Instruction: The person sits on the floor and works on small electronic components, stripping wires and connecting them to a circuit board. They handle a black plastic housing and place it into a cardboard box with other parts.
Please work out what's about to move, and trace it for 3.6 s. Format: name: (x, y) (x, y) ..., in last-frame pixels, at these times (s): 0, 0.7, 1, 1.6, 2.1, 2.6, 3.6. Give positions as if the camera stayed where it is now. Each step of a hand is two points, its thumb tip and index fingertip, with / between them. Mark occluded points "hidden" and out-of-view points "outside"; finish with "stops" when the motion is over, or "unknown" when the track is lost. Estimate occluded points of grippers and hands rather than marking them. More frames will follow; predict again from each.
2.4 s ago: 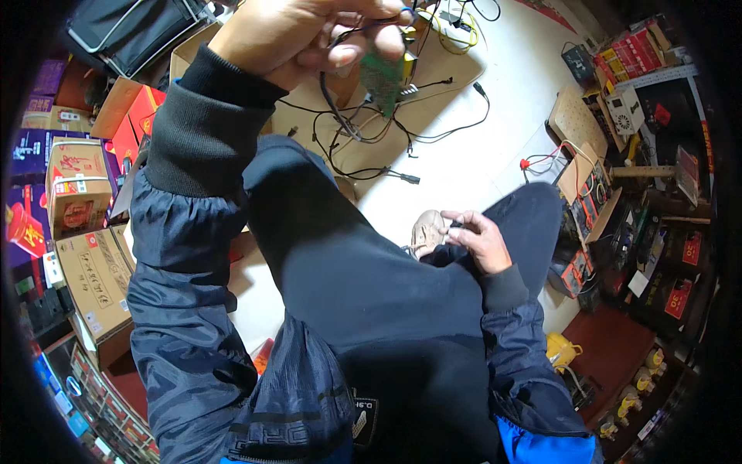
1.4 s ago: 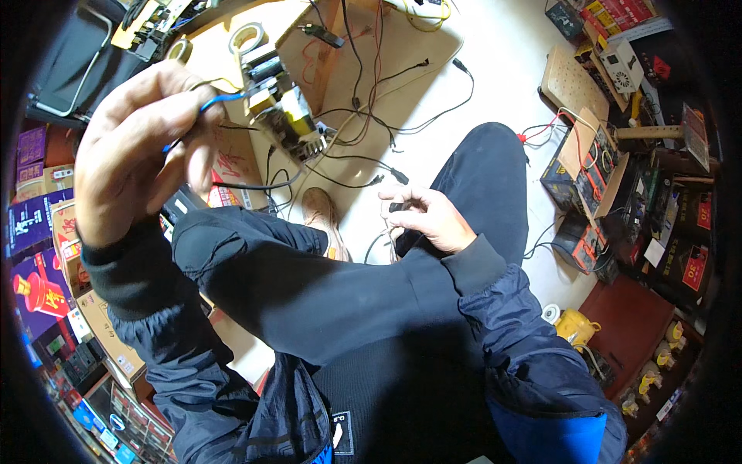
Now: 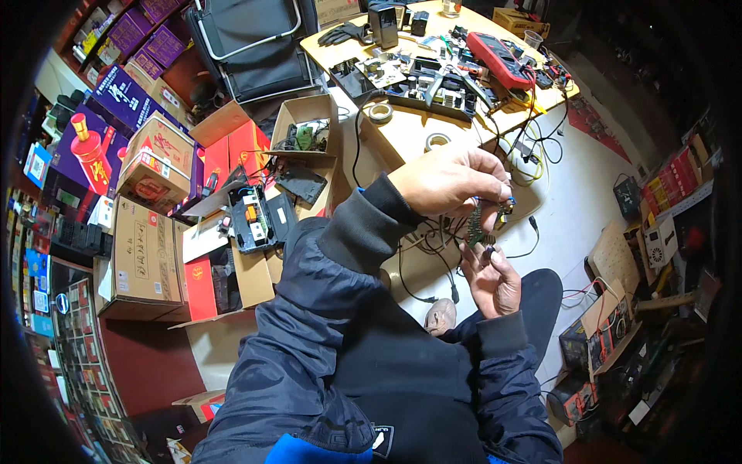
circuit board with blue and brown wires: (487, 218) (459, 189) (447, 197) (418, 159) (412, 156) (431, 149) (431, 148)
left hand: (510, 190)/(506, 199) (450, 184)/(457, 191) (433, 179)/(440, 187) (371, 158)/(377, 164) (366, 169)/(369, 177) (391, 165)/(393, 171) (411, 229)/(417, 228)
right hand: (494, 258)/(491, 248) (480, 239)/(475, 235) (461, 239)/(460, 231) (452, 201)/(473, 193) (447, 186)/(462, 178) (464, 175)/(478, 164) (423, 239)/(432, 208)

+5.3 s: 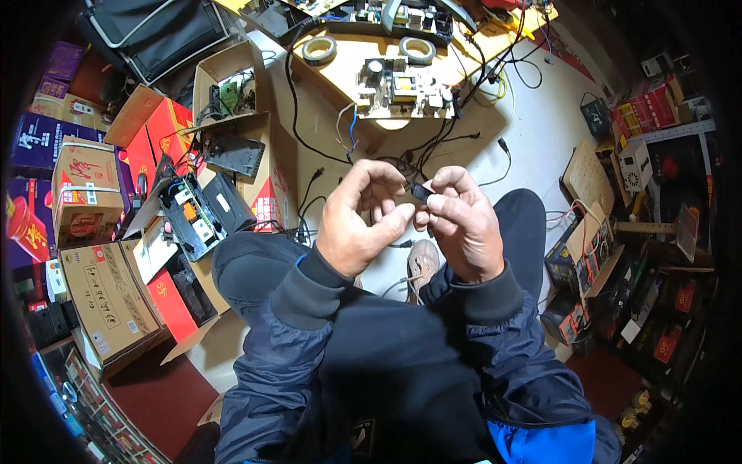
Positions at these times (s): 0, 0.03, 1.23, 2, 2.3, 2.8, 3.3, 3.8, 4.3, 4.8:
short piece of black tape: (421, 193) (418, 193) (417, 191) (356, 164) (362, 157) (361, 143) stops
left hand: (405, 209)/(398, 180) (407, 208)/(399, 180) (334, 168)/(336, 161) (341, 149)/(345, 147) (344, 147)/(347, 144) (352, 146)/(354, 140) (350, 147)/(354, 140) (347, 155)/(340, 136) (346, 151)/(353, 141) (348, 151)/(352, 142)
right hand: (437, 198)/(436, 182) (437, 198)/(437, 181) (426, 196)/(422, 194) (366, 175)/(363, 170) (377, 158)/(373, 155) (371, 148)/(371, 143) (372, 143)/(371, 136) (366, 143)/(366, 139) (365, 146)/(362, 145) (362, 147)/(362, 144)

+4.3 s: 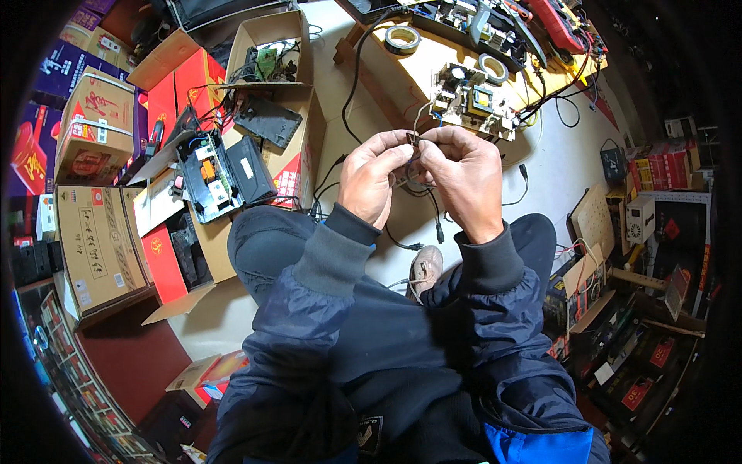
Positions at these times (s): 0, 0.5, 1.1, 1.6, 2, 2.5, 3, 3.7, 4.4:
short piece of black tape: (415, 140) (415, 142) (423, 139) (422, 141) (423, 142) (429, 142) (435, 144) (434, 152) (434, 157)
left hand: (404, 145)/(410, 136) (406, 146)/(410, 137) (403, 140)/(414, 134) (404, 139)/(415, 133) (408, 142)/(417, 134) (414, 143)/(423, 138) (423, 143)/(427, 140) (427, 149)/(429, 145) (424, 145)/(424, 141)
right hand: (425, 145)/(420, 143) (423, 145)/(420, 142) (435, 140)/(432, 139) (438, 143)/(431, 147) (440, 143)/(434, 146) (442, 142)/(436, 145) (444, 143)/(440, 143) (442, 152)/(438, 156) (444, 154)/(438, 156)

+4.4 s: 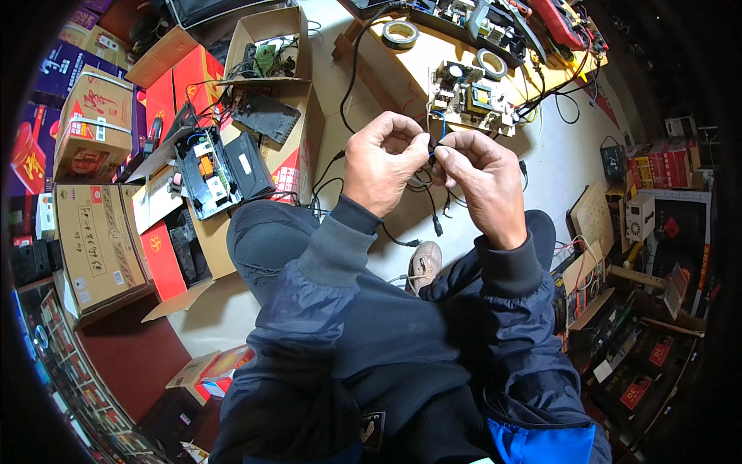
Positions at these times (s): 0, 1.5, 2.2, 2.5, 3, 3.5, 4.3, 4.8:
short piece of black tape: (432, 152) (427, 137) (424, 138) (402, 128) (415, 133) (420, 137) hidden hidden
left hand: (423, 140)/(422, 136) (414, 143)/(418, 140) (416, 139)/(417, 128) (410, 139)/(414, 131) (401, 127)/(406, 122) (414, 143)/(415, 137) (406, 145)/(408, 135) (385, 132)/(390, 129)
right hand: (442, 149)/(436, 151) (429, 147)/(424, 140) (435, 141)/(430, 147) (431, 144)/(411, 139) (431, 145)/(415, 126) (429, 140)/(422, 140) (421, 145)/(420, 141) (420, 130)/(412, 122)

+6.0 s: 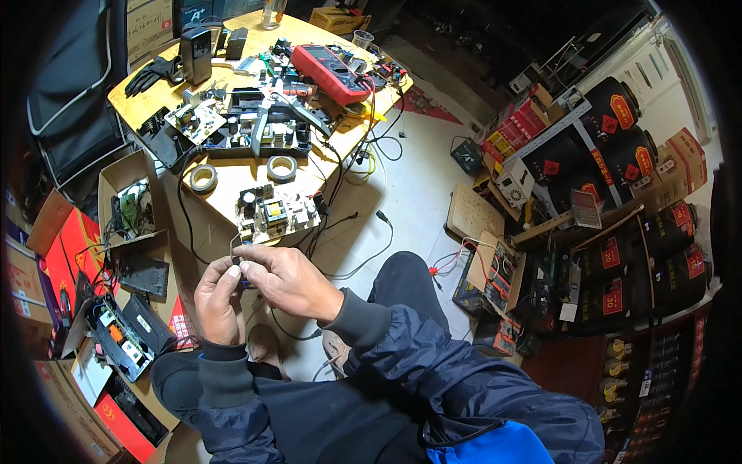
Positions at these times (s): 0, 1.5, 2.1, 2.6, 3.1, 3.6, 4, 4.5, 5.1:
roll of black electrical tape: (282, 168) (282, 168) (282, 168) (282, 168) (282, 168) (282, 168) (282, 168) (281, 168) (314, 155)
left hand: (231, 271)/(234, 259) (238, 271)/(237, 245) (241, 274)/(233, 244) (245, 276)/(237, 246) (253, 271)/(256, 255) (252, 267)/(254, 253) (247, 263)/(250, 253) (215, 262)/(210, 247) (218, 261)/(220, 251)
right hand: (247, 264)/(242, 256) (247, 253)/(248, 269) (240, 261)/(242, 267) (242, 259)/(252, 258) (246, 254)/(253, 257) (306, 254)/(300, 254) (289, 274)/(283, 270) (299, 173)/(297, 166) (338, 148)/(327, 150)

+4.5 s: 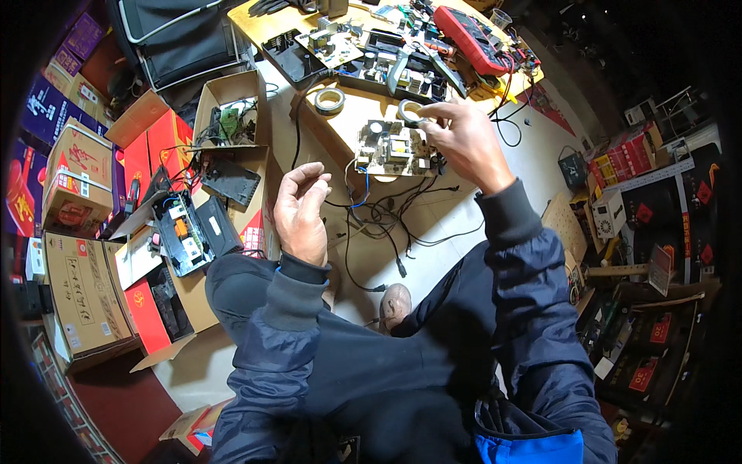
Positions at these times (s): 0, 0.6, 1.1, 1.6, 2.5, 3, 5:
roll of black electrical tape: (412, 113) (451, 108) (426, 242) (429, 241) (434, 260) (422, 252) (338, 90)
strip of black tape: hidden hidden hidden hidden hidden (452, 245) (433, 239)
left hand: (317, 183)/(317, 167) (323, 181)/(327, 173) (427, 265)/(427, 220) (428, 260)/(424, 218) (427, 262)/(431, 249) (402, 249)/(406, 258) (342, 112)/(339, 98)
right hand: (429, 123)/(427, 116) (476, 110)/(463, 109) (439, 266)/(433, 251) (432, 268)/(430, 253) (447, 258)/(443, 261) (474, 245)/(462, 246) (432, 265)/(431, 236)

